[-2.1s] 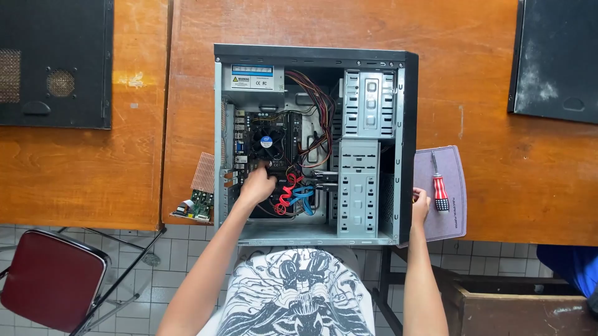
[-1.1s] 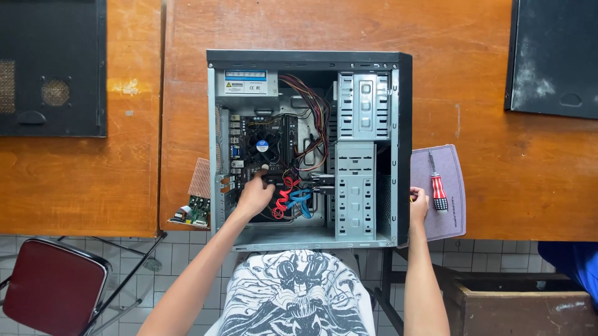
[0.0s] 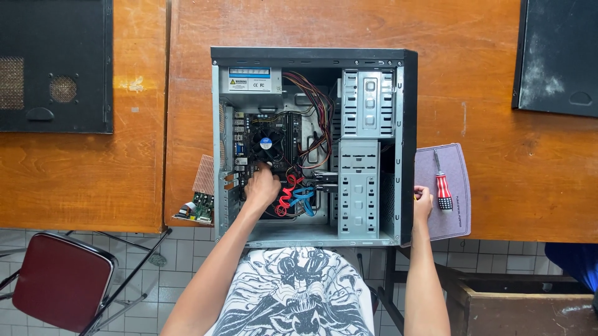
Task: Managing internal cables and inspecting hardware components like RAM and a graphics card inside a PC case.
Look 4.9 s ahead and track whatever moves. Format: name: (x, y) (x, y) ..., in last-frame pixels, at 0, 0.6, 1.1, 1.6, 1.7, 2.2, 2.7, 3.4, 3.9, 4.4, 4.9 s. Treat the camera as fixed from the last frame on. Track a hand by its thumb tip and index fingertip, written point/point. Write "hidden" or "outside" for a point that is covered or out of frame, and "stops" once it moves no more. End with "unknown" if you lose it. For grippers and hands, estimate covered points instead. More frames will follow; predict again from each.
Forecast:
left hand: (274, 177)/(266, 169) (271, 178)/(267, 170) (272, 178)/(269, 169) (271, 177)/(268, 170) (271, 177)/(267, 170) (272, 180)/(266, 170) (271, 178)/(264, 170) (266, 180)/(268, 169) (259, 186)/(266, 171) (263, 175)/(267, 166) (263, 181)/(268, 168)

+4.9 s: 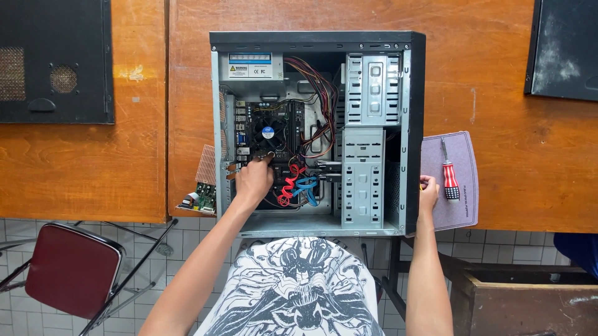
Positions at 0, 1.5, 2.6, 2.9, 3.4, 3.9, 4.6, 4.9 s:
left hand: (266, 170)/(271, 157) (270, 155)/(273, 169) (270, 157)/(270, 172) (274, 158)/(270, 167) (273, 158)/(268, 162) (273, 157)/(272, 161) stops

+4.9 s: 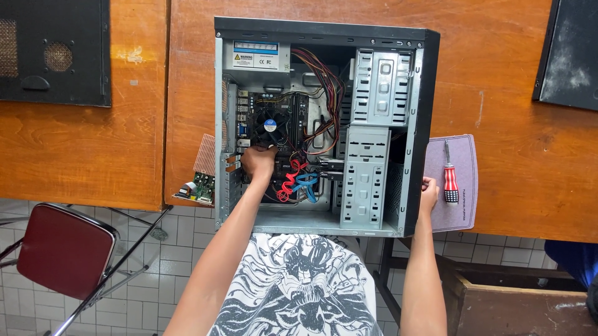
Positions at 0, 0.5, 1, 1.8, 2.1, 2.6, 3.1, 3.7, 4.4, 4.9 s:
left hand: (274, 149)/(273, 154) (276, 151)/(271, 153) (274, 152)/(271, 154) (271, 160)/(267, 151) (277, 159)/(273, 153) (273, 154)/(270, 152) (272, 154)/(266, 153) (273, 167)/(266, 153) (272, 162)/(269, 154) (267, 162)/(269, 151)

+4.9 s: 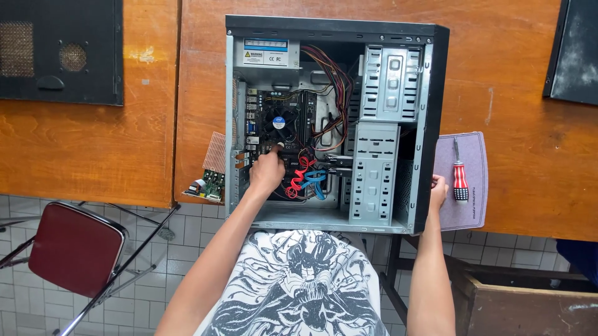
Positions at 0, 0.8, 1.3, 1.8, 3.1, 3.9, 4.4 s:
left hand: (276, 160)/(278, 149) (277, 166)/(279, 148) (290, 164)/(298, 156) (292, 165)/(303, 146) stops
right hand: (427, 178)/(428, 178) (430, 177)/(429, 178) (443, 161)/(457, 157) (416, 126)/(422, 118) (315, 88)/(317, 88) (305, 91)/(315, 91) (309, 89)/(321, 91)

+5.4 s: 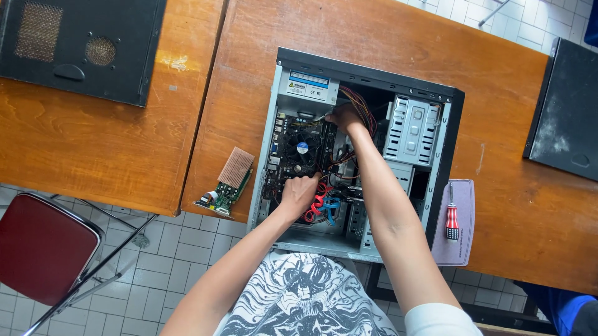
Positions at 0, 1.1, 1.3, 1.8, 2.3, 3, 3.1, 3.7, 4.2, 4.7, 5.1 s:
green RAM stick: (324, 147) (324, 147) (324, 147) (324, 147) (323, 151) (322, 150) (323, 150) (322, 150) (325, 149) (339, 149) (377, 186)
green RAM stick: (329, 147) (329, 147) (329, 147) hidden hidden hidden hidden hidden (330, 149) (347, 151) (383, 183)
left hand: (308, 187)/(318, 176) (311, 195)/(318, 177) (309, 194)/(317, 176) (307, 192)/(316, 178) (309, 192)/(316, 178) (310, 193)/(316, 179) (311, 193)/(316, 179) (309, 194)/(316, 180) (310, 195)/(317, 186) (297, 173)/(304, 161) (303, 172)/(313, 159)
right hand: (323, 116)/(336, 123) (323, 116)/(336, 122) (333, 123)/(335, 119) (319, 177)/(320, 119) (315, 182)/(312, 120) (317, 181)/(310, 121) (318, 180)/(310, 121) (320, 180)/(309, 120) (324, 179)/(321, 120) (333, 188)/(372, 114) (447, 235)/(364, 148)

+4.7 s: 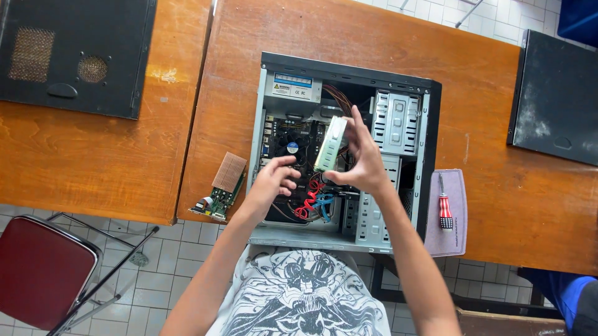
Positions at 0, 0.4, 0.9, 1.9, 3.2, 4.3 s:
green RAM stick: (327, 144) (360, 173) (344, 203) (305, 188) (282, 180) (254, 178)
green RAM stick: (335, 145) (373, 170) (362, 204) (318, 194) (302, 172) (317, 144)
left hand: (288, 169)/(295, 159) (294, 166)/(303, 154) (283, 194)/(287, 166) (310, 187)/(321, 164) (300, 173)/(301, 164) (262, 170)/(267, 162)
right hand: (323, 179)/(354, 107) (430, 207)/(348, 137) (413, 268)/(367, 141) (319, 243)/(291, 162) (307, 213)/(277, 140) (310, 173)/(318, 117)

